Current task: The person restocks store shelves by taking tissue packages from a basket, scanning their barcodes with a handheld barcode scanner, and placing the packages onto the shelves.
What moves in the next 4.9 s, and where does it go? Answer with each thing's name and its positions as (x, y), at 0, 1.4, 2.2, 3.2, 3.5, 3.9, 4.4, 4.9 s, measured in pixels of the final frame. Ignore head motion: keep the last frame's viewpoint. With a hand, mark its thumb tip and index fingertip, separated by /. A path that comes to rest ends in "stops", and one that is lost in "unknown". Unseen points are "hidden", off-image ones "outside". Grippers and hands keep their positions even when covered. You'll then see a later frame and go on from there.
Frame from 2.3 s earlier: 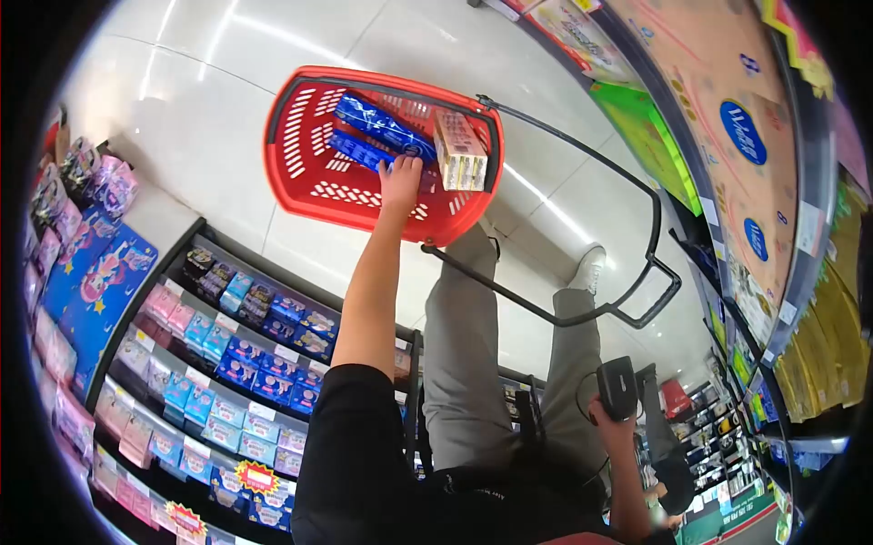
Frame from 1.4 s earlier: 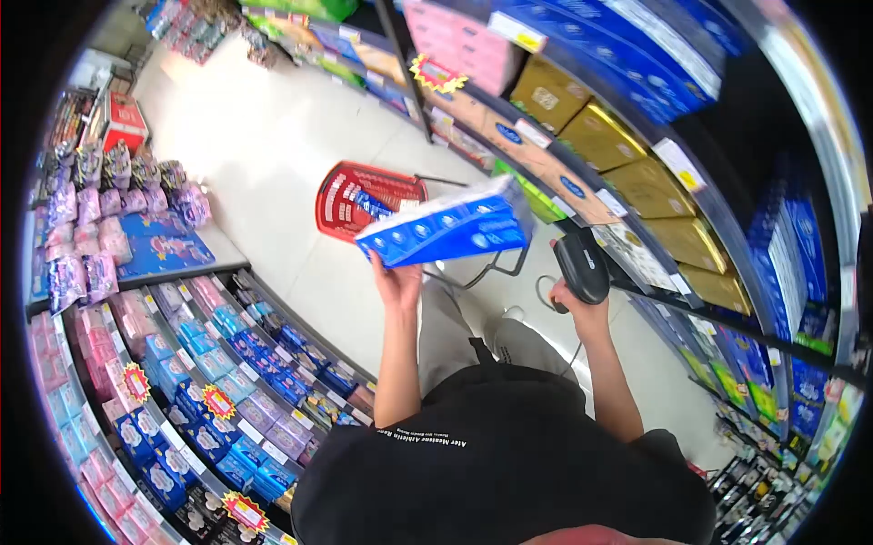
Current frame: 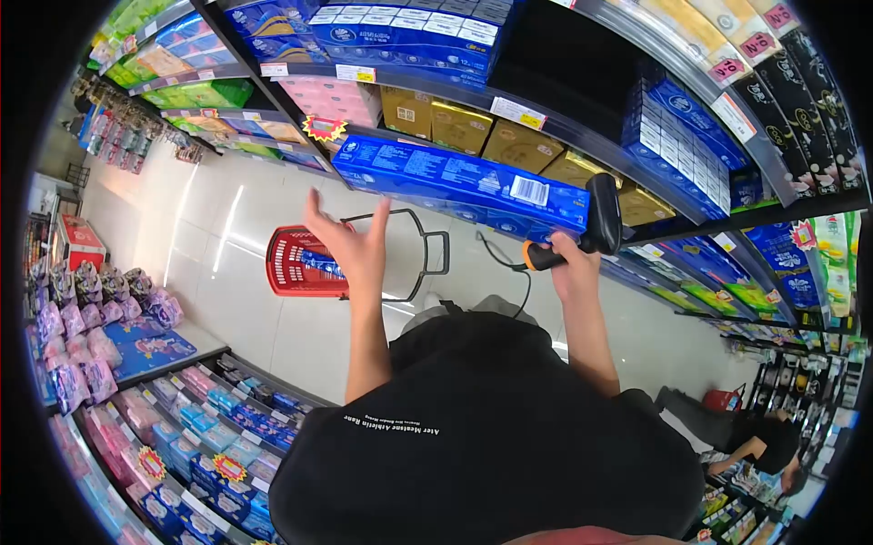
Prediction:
long blue tissue package: (461, 185) (430, 210) (653, 182) (690, 142) (689, 140) (701, 155) (688, 215) (702, 149)
black handheld barcode scanner: (600, 218) (549, 253) (724, 250) (706, 233) (689, 233) (719, 250) (721, 231) (713, 236)
left hand: (397, 207)/(350, 183) (436, 218)/(428, 188) (601, 151)/(568, 80) (665, 116)/(656, 92) (666, 120)/(658, 93) (646, 132)/(610, 85) (676, 263)/(664, 196) (666, 151)/(684, 120)
right hand: (551, 237)/(565, 214) (527, 279)/(530, 273) (688, 249)/(706, 227) (696, 245)/(698, 230) (680, 249)/(681, 235) (700, 248)/(708, 227) (696, 232)/(701, 211) (700, 245)/(701, 222)

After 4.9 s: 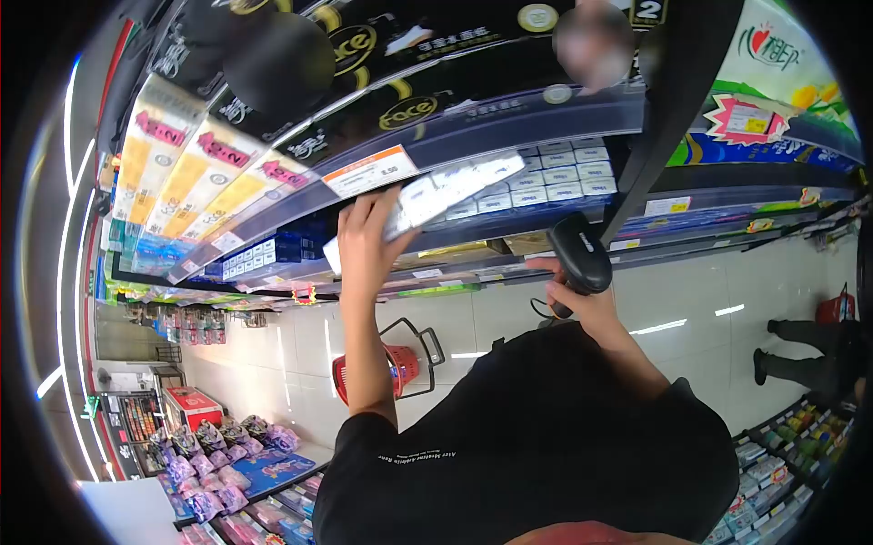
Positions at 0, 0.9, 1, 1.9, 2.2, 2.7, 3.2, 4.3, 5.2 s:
long blue tissue package: (430, 202) hidden hidden (493, 154) (491, 135) stops
long blue tissue package: (372, 372) (372, 372) (372, 372) (372, 372) (372, 372) (372, 372) (372, 372) (377, 372) (311, 389)
black handheld barcode scanner: (580, 253) (569, 256) (564, 255) (521, 277) (446, 322) (369, 377) (410, 355) (409, 342) (326, 357)
left hand: (415, 233)/(397, 189) (470, 151)/(460, 129) (474, 151)/(460, 125) (418, 177)/(404, 165) (374, 331)/(370, 324) (378, 408)/(380, 406) (390, 382)/(389, 382) (375, 376)/(378, 381) (338, 426)/(348, 403)
right hand: (549, 288)/(547, 250) (551, 288)/(546, 260) (548, 287)/(542, 258) (505, 308)/(497, 289) (445, 346)/(437, 338) (372, 394)/(371, 391) (411, 370)/(411, 361) (407, 355)/(409, 346) (326, 378)/(327, 369)

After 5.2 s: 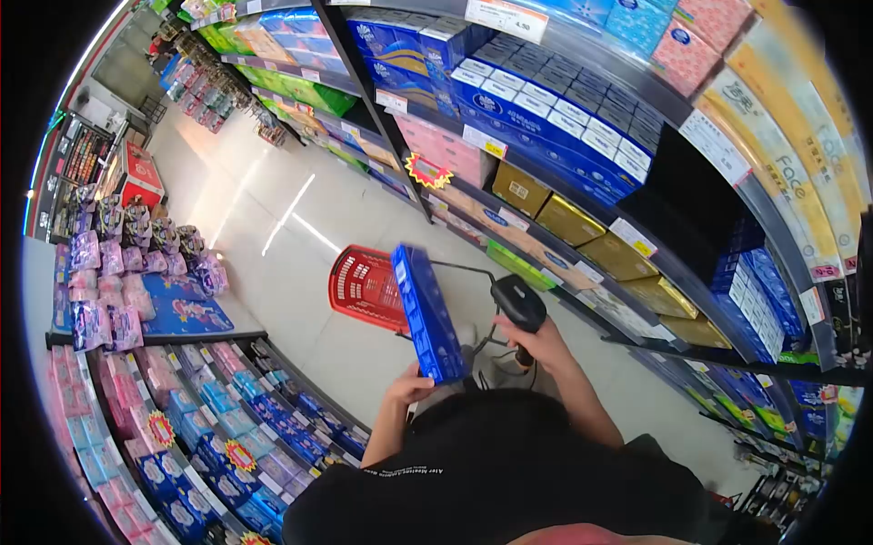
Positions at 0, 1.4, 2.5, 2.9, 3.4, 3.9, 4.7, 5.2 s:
long blue tissue package: (427, 315) (545, 377) (648, 400) (701, 421) (753, 305) (758, 310) (764, 300) (771, 286)
black handheld barcode scanner: (518, 304) (613, 439) (713, 422) (744, 432) (754, 410) (757, 387) (723, 392) (672, 443)
left hand: (431, 382)/(447, 352) (540, 420)/(520, 389) (642, 410)/(624, 381) (670, 434)/(691, 405) (732, 316)/(748, 289) (760, 292)/(762, 267) (759, 296)/(763, 255) (538, 378)/(536, 368)
right hand: (502, 330)/(500, 315) (607, 456)/(614, 444) (686, 441)/(705, 410) (727, 439)/(745, 419) (741, 414)/(757, 400) (745, 395)/(757, 382) (707, 404)/(714, 396) (659, 457)/(662, 445)

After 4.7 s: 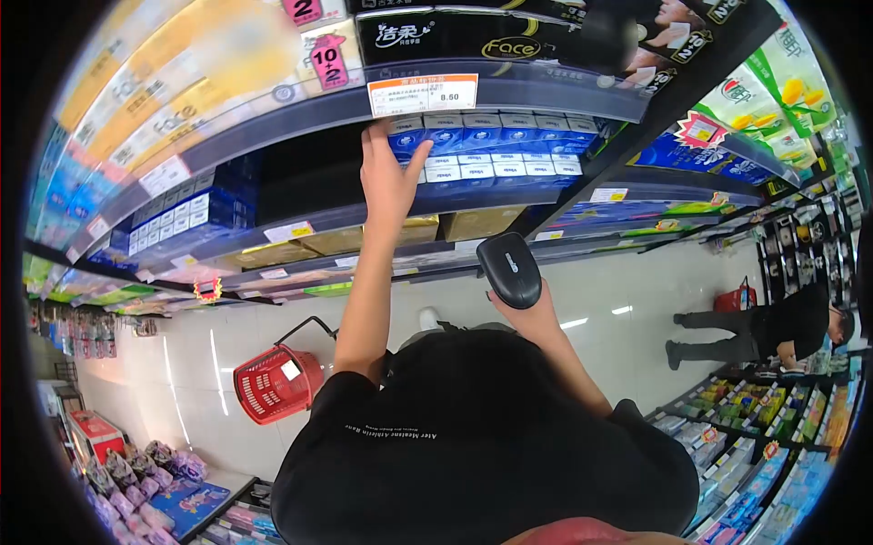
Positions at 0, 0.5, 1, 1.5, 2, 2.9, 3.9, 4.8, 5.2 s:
cream and gold tissue package: (291, 369) (291, 369) (291, 369) (291, 369) (291, 369) (270, 393) (262, 390) (248, 379) (231, 370)
black handheld barcode scanner: (509, 270) (503, 360) (457, 394) (379, 417) (348, 435) (359, 420) (313, 365) (284, 365) (272, 395)
left hand: (430, 150)/(382, 117) (401, 369)/(396, 361) (397, 475)/(391, 473) (388, 464)/(386, 465) (300, 403)/(294, 394) (273, 395)/(264, 397) (306, 421)/(275, 388) (231, 382)/(249, 361) (220, 371)/(231, 355)
right hand: (492, 300)/(499, 283) (498, 385)/(490, 371) (463, 420)/(459, 407) (388, 437)/(388, 423) (347, 453)/(348, 443) (355, 437)/(358, 430) (311, 403)/(305, 378) (291, 400)/(292, 377) (284, 415)/(269, 385)

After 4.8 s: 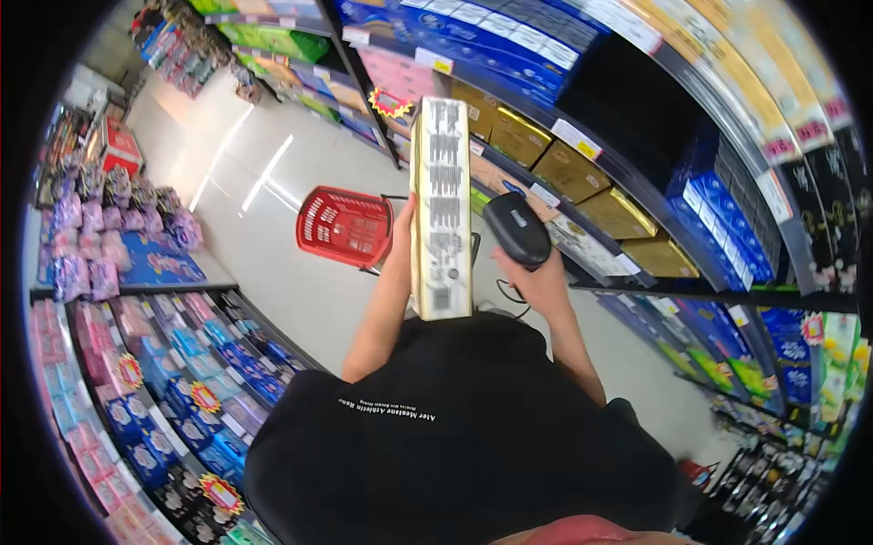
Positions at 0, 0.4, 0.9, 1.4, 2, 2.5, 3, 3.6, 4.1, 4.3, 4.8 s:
cream and gold tissue package: (442, 207) (417, 185) (385, 178) (399, 173) (451, 167) (634, 214) (670, 161) (658, 147) (658, 145) (674, 154) (667, 160)
black handheld barcode scanner: (517, 230) (479, 244) (480, 251) (455, 276) (511, 269) (544, 282) (568, 290) (575, 287) (696, 272) (714, 275) (723, 276)
left hand: (415, 194)/(450, 193) (398, 174)/(420, 172) (355, 173)/(383, 156) (369, 159)/(402, 151) (454, 185)/(441, 144) (616, 213)/(670, 196) (649, 166)/(695, 159) (638, 153)/(676, 133) (637, 151)/(673, 130) (659, 211)/(674, 200) (675, 242)/(681, 207)
right hand: (495, 263)/(504, 245) (476, 271)/(484, 232) (471, 275)/(482, 242) (486, 290)/(466, 262) (504, 286)/(514, 266) (534, 300)/(546, 284) (557, 308)/(572, 293) (564, 307)/(579, 290) (679, 269)/(685, 262) (698, 271)/(706, 265) (712, 278)/(734, 284)

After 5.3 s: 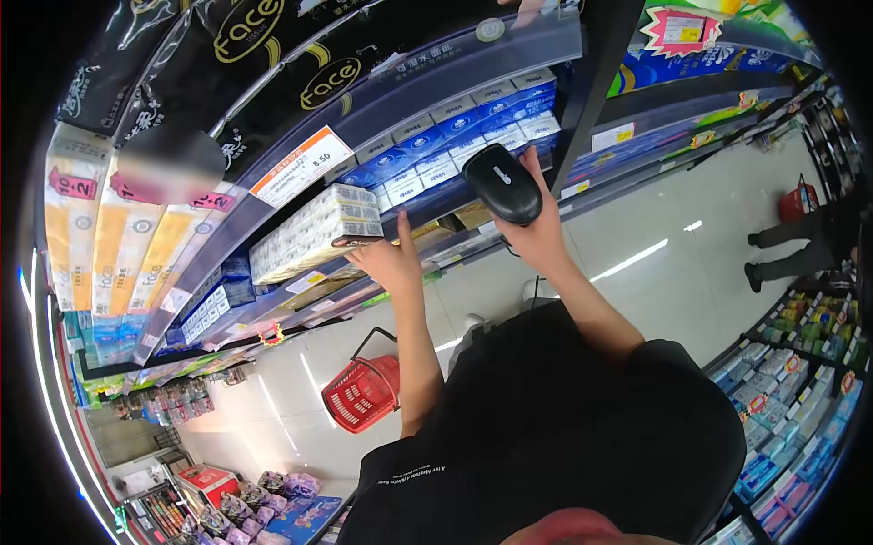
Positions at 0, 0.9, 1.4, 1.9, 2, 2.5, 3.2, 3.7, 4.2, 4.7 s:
black handheld barcode scanner: (502, 184) (510, 152) (501, 189) (492, 189) (493, 189) (510, 189) (504, 210) (511, 210) (503, 175) (508, 168)
left hand: (405, 211)/(353, 212) (416, 205)/(359, 201) (419, 202)/(369, 204) (410, 205)/(370, 203) (413, 205)/(372, 205) (391, 265)/(378, 259) (353, 236)/(330, 187) (356, 231)/(332, 183) (420, 257)/(378, 228) (428, 254)/(389, 212)
right hand: (497, 212)/(534, 150) (491, 186)/(544, 135) (487, 219)/(515, 163) (483, 220)/(517, 156) (482, 219)/(517, 156) (496, 218)/(522, 158) (493, 241)/(509, 186) (499, 237)/(519, 186) (486, 202)/(531, 149) (489, 197)/(530, 145)

